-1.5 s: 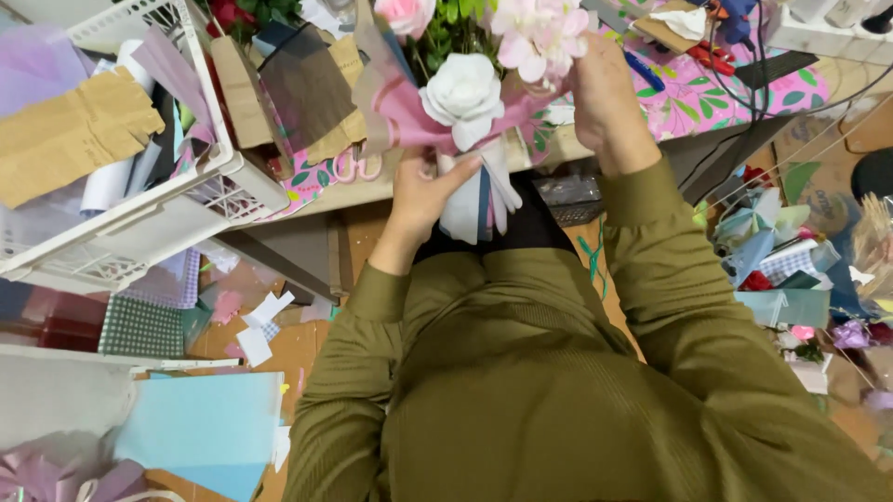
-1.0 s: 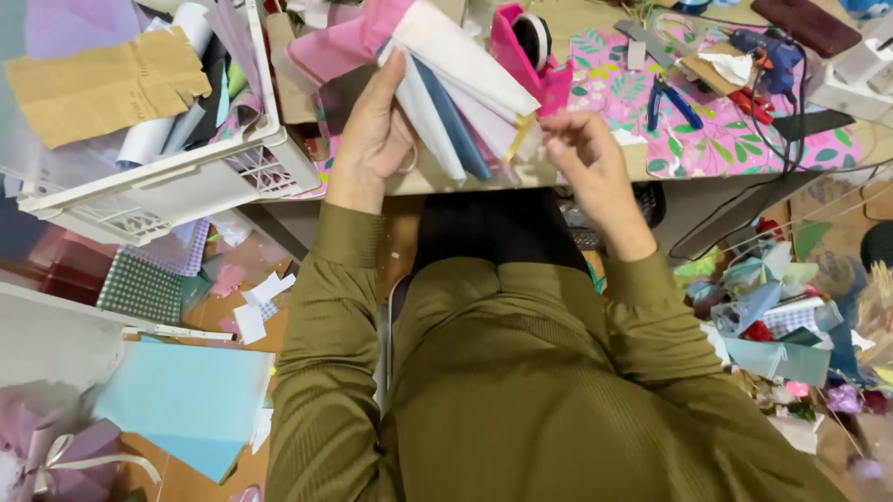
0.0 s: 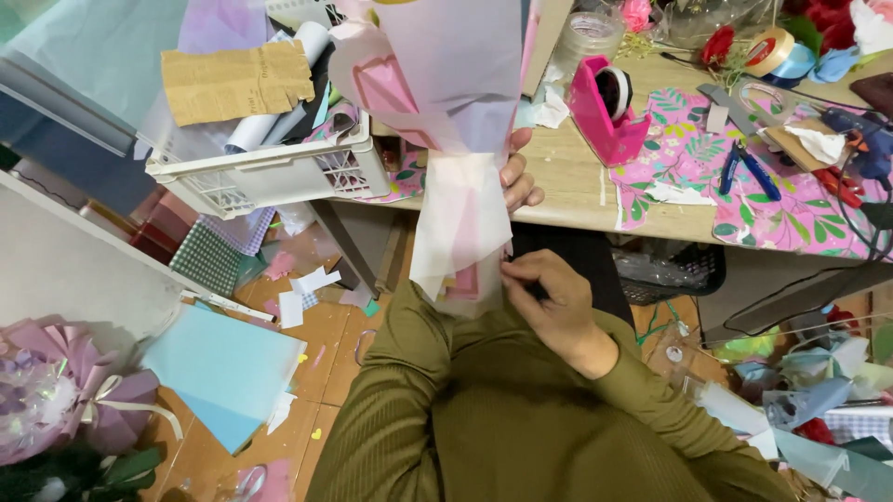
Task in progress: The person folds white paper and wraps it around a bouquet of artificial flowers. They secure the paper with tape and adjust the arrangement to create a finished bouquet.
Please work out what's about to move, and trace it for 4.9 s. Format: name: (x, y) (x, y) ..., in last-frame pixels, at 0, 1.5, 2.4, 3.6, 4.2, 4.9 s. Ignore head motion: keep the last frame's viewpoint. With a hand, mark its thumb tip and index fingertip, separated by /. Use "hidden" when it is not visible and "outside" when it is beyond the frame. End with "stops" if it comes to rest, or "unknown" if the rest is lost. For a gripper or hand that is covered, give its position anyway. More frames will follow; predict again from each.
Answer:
paper-wrapped bouquet of artificial flowers: (458, 132) (620, 157) (623, 186) (611, 218) (586, 222) (583, 211)
left hand: (431, 155)/(529, 131) (610, 223)/(585, 155) (586, 245)/(580, 208) (553, 272)/(548, 217) (552, 274)/(542, 221) (547, 275)/(544, 214)
right hand: (501, 279)/(504, 268) (601, 235)/(618, 205) (599, 255)/(615, 229) (585, 279)/(590, 243) (570, 282)/(577, 246) (573, 275)/(585, 247)

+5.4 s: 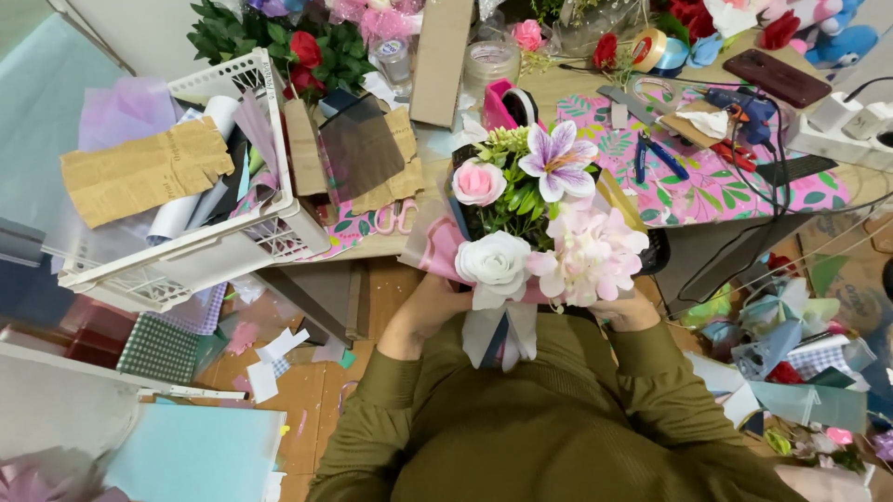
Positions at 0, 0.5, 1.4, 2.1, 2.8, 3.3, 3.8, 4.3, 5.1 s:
paper-wrapped bouquet of artificial flowers: (519, 244) (530, 240) (538, 228) (543, 226) (529, 224) (522, 201) (533, 209) (552, 210) (548, 219)
left hand: (498, 309)/(488, 250) (503, 301)/(489, 242) (515, 288)/(491, 242) (522, 285)/(504, 249) (514, 283)/(504, 263) (504, 243)/(502, 236) (514, 270)/(504, 240) (517, 269)/(514, 238) (527, 285)/(523, 248)
right hand: (542, 281)/(547, 257) (559, 280)/(563, 262) (526, 288)/(534, 248) (527, 287)/(535, 259) (531, 276)/(533, 256) (548, 241)/(539, 227) (536, 263)/(546, 238) (550, 258)/(549, 241) (568, 266)/(559, 235)

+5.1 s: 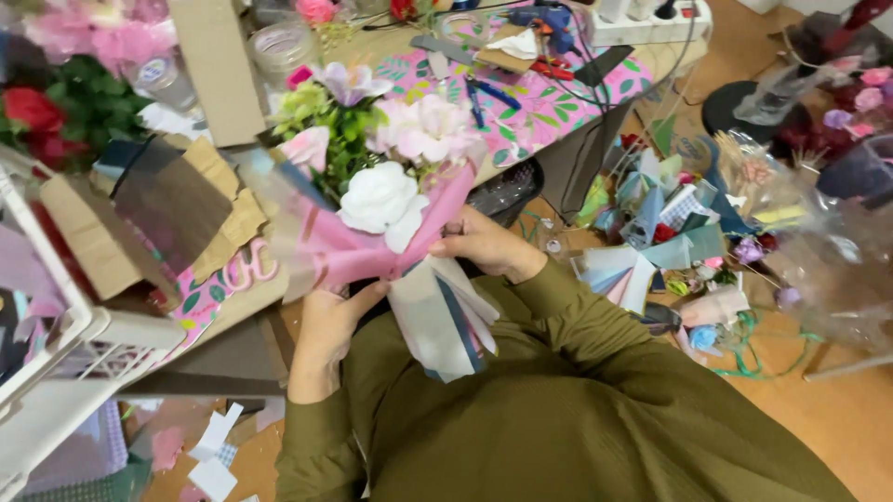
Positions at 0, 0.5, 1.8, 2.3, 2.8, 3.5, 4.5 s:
paper-wrapped bouquet of artificial flowers: (384, 209) (425, 204) (430, 204) (327, 172) (213, 196) (231, 218) (188, 265)
left hand: (394, 282)/(376, 246) (432, 284)/(414, 244) (436, 243)/(403, 213) (363, 232)/(315, 196) (270, 224)/(227, 216) (278, 230)/(248, 214) (231, 282)/(235, 245)
right hand: (421, 250)/(401, 221) (461, 250)/(445, 207) (455, 250)/(446, 206) (392, 226)/(385, 181) (388, 235)/(383, 211) (391, 222)/(393, 227) (388, 278)/(393, 264)

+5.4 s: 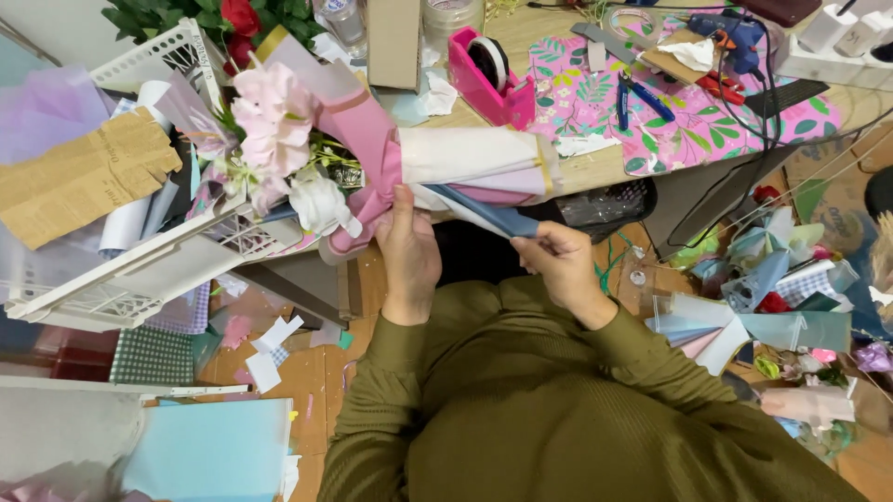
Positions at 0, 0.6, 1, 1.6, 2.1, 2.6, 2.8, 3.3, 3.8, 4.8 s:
paper-wrapped bouquet of artificial flowers: (366, 167) (358, 154) (364, 151) (369, 150) (414, 139) (520, 138) (530, 140) (539, 142) (553, 146) outside
left hand: (400, 188)/(397, 167) (382, 171)/(391, 160) (392, 177)/(402, 172) (404, 173)/(395, 166) (454, 193)/(424, 171) (515, 209)/(482, 174) (521, 220)/(485, 184) (522, 221)/(498, 195) (511, 209)/(507, 214) (541, 139)/(509, 94)
right hand: (516, 239)/(516, 237) (518, 236)/(524, 233) (557, 201)/(556, 205) (539, 228)/(550, 198) (529, 211)/(535, 183) (531, 208)/(534, 169) (540, 212)/(547, 179) (539, 215)/(549, 193) (559, 202)/(562, 184) outside

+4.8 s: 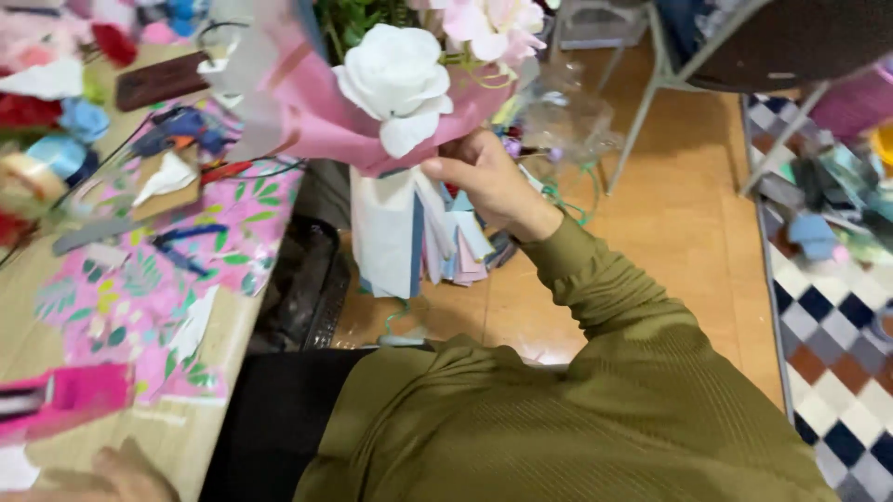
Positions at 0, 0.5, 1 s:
paper-wrapped bouquet of artificial flowers: (391, 112) (476, 86) (553, 95)
right hand: (424, 171)/(420, 131) (494, 131)/(495, 113) (590, 85)/(594, 81)

